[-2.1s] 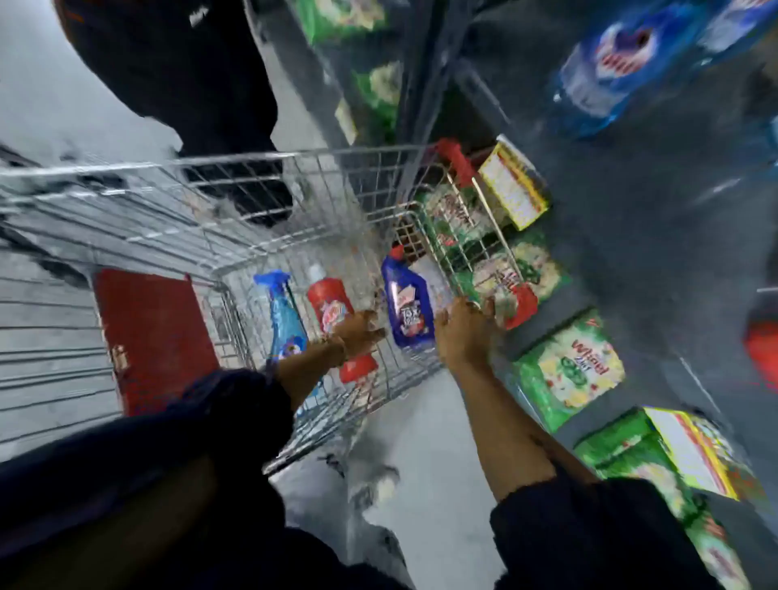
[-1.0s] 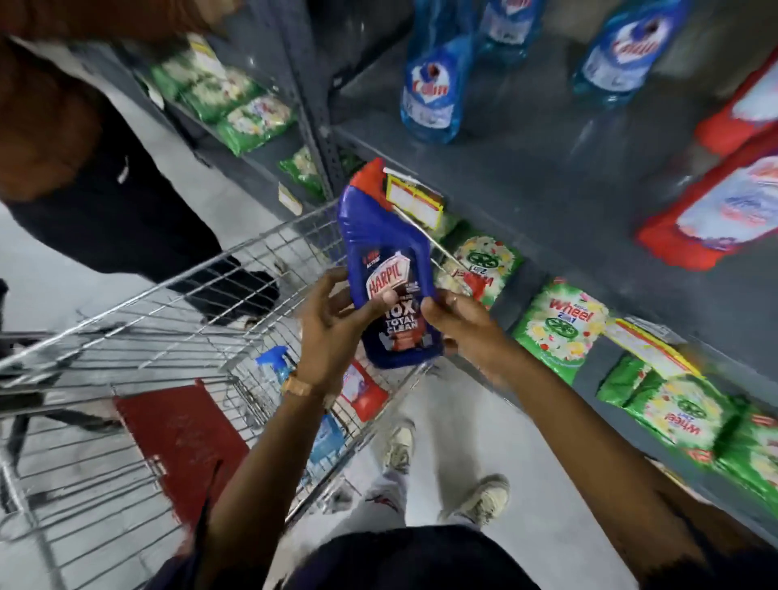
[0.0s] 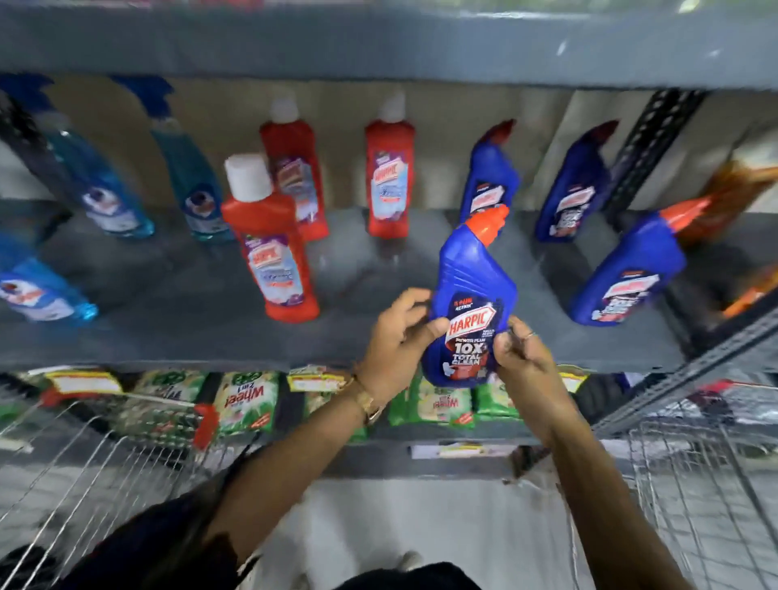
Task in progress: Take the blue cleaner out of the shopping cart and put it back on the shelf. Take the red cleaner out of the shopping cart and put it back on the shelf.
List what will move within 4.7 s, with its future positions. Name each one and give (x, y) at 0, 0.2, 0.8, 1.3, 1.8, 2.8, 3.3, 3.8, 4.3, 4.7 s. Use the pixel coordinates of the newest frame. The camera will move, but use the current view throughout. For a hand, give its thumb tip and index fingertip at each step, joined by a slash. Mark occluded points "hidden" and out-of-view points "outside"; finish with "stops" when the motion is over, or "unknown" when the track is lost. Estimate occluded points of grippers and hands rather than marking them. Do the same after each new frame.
dark blue Harpic bottle: (469, 304) (510, 278) (524, 265) stops
red Harpic bottle with white cap: outside outside outside outside outside (104, 479) (316, 410) (416, 251) (404, 250) (422, 273)
left hand: (444, 323)/(440, 308) (492, 290)/(481, 283) (505, 277)/(489, 259) (167, 433)/(181, 412) outside (40, 542)/(14, 522) (254, 449)/(262, 437) (385, 287)/(380, 274) (390, 271)/(390, 258) (321, 348)/(316, 328)
right hand: (490, 330)/(478, 317) (523, 304)/(518, 287) (538, 303)/(536, 288) (232, 419)/(223, 423) (114, 537)/(125, 529) (85, 512)/(90, 502) (317, 446)/(314, 431) (421, 288)/(422, 275) (426, 281)/(429, 264) (374, 354)/(362, 351)

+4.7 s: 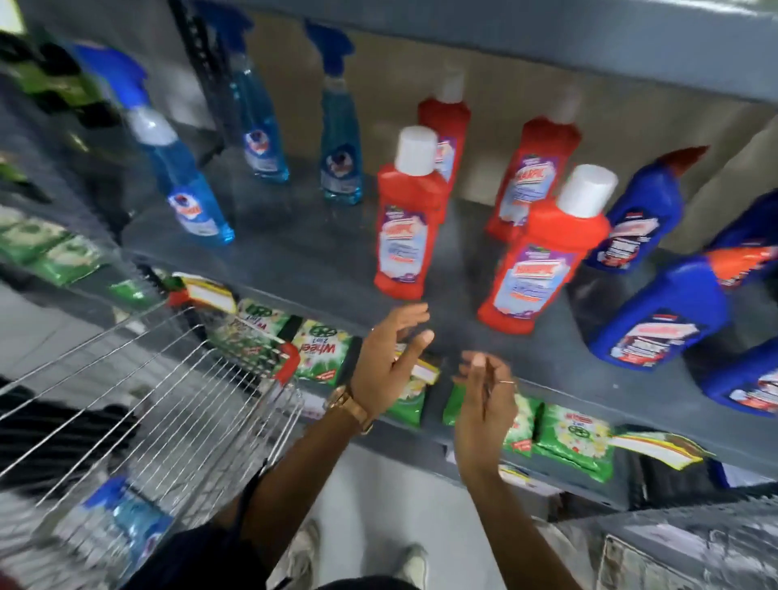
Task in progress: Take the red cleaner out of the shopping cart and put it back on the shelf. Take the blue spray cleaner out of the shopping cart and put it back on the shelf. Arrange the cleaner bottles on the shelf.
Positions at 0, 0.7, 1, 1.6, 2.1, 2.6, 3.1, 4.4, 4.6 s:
blue Colin spray bottle: (136, 516) (130, 532) (142, 534) (144, 500) (129, 381) (238, 330) (264, 210) (292, 199) (292, 196)
left hand: (428, 334)/(426, 312) (131, 541)/(124, 554) (149, 546)/(144, 570) (159, 511)/(142, 520) (99, 422)/(120, 392) (207, 358)/(228, 336) (240, 243)/(250, 217) (330, 261)/(266, 215) (330, 261)/(264, 215)
right hand: (480, 357)/(469, 350) (183, 476)/(179, 476) (176, 477)/(177, 473) (163, 469)/(165, 465) (166, 398)/(164, 396) (276, 357)/(266, 352) (291, 245)/(286, 229) (472, 303)/(523, 305) (474, 304)/(526, 309)

